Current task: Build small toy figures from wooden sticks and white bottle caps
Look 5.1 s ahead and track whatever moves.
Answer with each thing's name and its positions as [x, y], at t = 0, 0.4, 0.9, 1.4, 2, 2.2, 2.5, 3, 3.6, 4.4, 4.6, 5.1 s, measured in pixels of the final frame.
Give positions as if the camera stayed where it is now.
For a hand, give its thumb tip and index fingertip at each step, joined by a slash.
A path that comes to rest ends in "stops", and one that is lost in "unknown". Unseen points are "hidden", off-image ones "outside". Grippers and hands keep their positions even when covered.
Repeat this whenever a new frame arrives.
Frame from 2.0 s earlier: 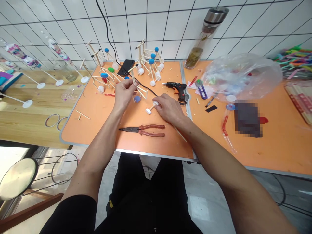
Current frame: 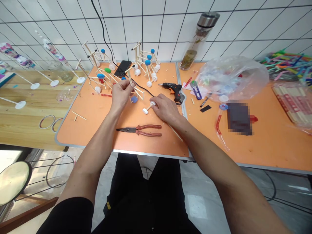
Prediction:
short axle with two white caps: [149, 108] [149, 108] [149, 108] [150, 108] [146, 107] [147, 107] [157, 117] stops
long wooden stick: hidden hidden hidden hidden hidden hidden hidden [172, 114] [172, 114] [169, 110] [170, 110] [169, 98]
right hand: [154, 104]/[150, 101] [154, 105]/[150, 101] [155, 105]/[149, 100] [153, 103]/[153, 95] [150, 112]/[148, 99] [157, 108]/[152, 98] [164, 105]/[159, 103] [163, 102]/[160, 100] [174, 104]/[170, 106] [172, 109]/[167, 110] [172, 108]/[167, 108] [173, 99]/[169, 90]

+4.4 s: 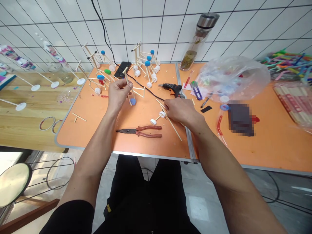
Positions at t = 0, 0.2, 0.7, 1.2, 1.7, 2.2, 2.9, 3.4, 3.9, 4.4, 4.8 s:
wooden stick frame with blue cap wheel: [130, 88] [130, 87] [131, 89] [137, 98] [138, 100] [138, 100] [137, 102] [137, 103] [133, 92] stops
long wooden stick: [170, 111] [170, 111] [169, 99] [173, 91] [174, 88] [174, 88] [175, 88] [176, 88] [176, 86] [175, 79] [174, 79]
left hand: [136, 83]/[132, 85] [135, 82]/[132, 85] [135, 82]/[131, 86] [140, 88]/[138, 90] [137, 93]/[138, 93] [134, 95]/[133, 92] stops
right hand: [172, 110]/[167, 111] [172, 109]/[167, 109] [173, 100]/[169, 91] [174, 93]/[175, 88] [174, 92]/[170, 91] [173, 92]/[170, 92] [171, 90]/[172, 92] [171, 89]/[173, 91] [171, 90]/[172, 90] [164, 83]/[172, 75] [160, 84]/[168, 85]

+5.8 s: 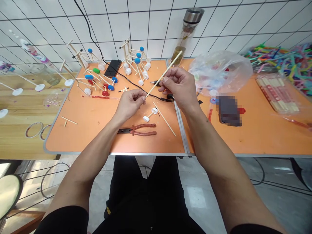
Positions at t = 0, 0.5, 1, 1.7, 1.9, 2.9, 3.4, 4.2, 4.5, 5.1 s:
long wooden stick: [163, 75] [165, 81] [163, 80] [161, 80] [160, 81] [125, 81] [128, 83] [125, 73] [131, 69] [134, 67]
left hand: [146, 99]/[146, 99] [144, 99]/[146, 99] [148, 98]/[147, 98] [144, 95]/[143, 98] [143, 95]/[142, 97] [139, 81]/[134, 85] [137, 83]/[134, 87] [125, 64]/[123, 67] [131, 64]/[129, 64] [139, 62]/[134, 65]
right hand: [158, 78]/[165, 79] [160, 77]/[165, 77] [158, 77]/[163, 81] [172, 61]/[173, 70] [165, 67]/[170, 76] [144, 94]/[151, 99] [142, 98]/[151, 103] [156, 96]/[154, 100] [158, 95]/[155, 99] [159, 94]/[155, 101]

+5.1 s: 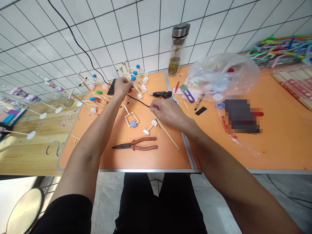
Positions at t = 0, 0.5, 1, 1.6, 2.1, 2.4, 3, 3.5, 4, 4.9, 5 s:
long wooden stick: [132, 84] [133, 85] [132, 85] [132, 85] [132, 85] [132, 85] [128, 84] [126, 83] [127, 83] [143, 91] [149, 96]
left hand: [135, 80]/[131, 83] [136, 79]/[131, 83] [134, 82]/[131, 84] [135, 81]/[132, 85] [135, 82]/[132, 85] [133, 83]/[132, 85] [131, 81]/[128, 84] [129, 84]/[127, 85] [130, 83]/[128, 86] [152, 98]/[144, 100] [157, 106]/[149, 105]
right hand: [156, 107]/[153, 113] [155, 107]/[153, 113] [156, 107]/[154, 113] [156, 107]/[155, 113] [156, 107]/[155, 113] [156, 107]/[155, 113] [155, 107]/[154, 113] [156, 107]/[154, 113] [157, 107]/[154, 113] [150, 93]/[153, 94] [149, 89]/[153, 92]

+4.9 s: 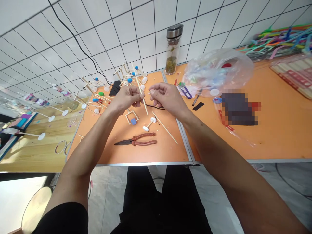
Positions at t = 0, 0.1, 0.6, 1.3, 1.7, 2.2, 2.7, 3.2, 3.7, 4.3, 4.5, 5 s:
long wooden stick: [140, 90] [146, 94] [153, 97] [147, 92] [134, 88] [126, 86] [115, 82] [125, 88] [136, 92] [124, 84] [123, 82] [129, 84]
red-handled needle-nose pliers: [134, 141] [134, 141] [134, 141] [134, 141] [134, 141] [136, 143] [137, 151] [142, 96] [139, 104] [143, 101] [141, 101] [144, 104]
left hand: [149, 96]/[142, 98] [153, 103]/[147, 103] [159, 105]/[150, 109] [144, 105]/[142, 106] [135, 98]/[132, 102] [128, 97]/[126, 100] [119, 94]/[117, 97] [129, 103]/[130, 104] [135, 103]/[135, 105] [127, 96]/[126, 99] [127, 96]/[125, 99] [130, 99]/[129, 102]
right hand: [147, 91]/[150, 93] [145, 87]/[149, 90] [147, 82]/[157, 92] [150, 86]/[156, 91] [143, 129]/[145, 131] [139, 143]/[141, 141] [143, 148]/[147, 149] [139, 100]/[141, 109] [140, 106]/[140, 113] [142, 108]/[141, 114] [140, 110]/[140, 110] [147, 112]/[143, 106]

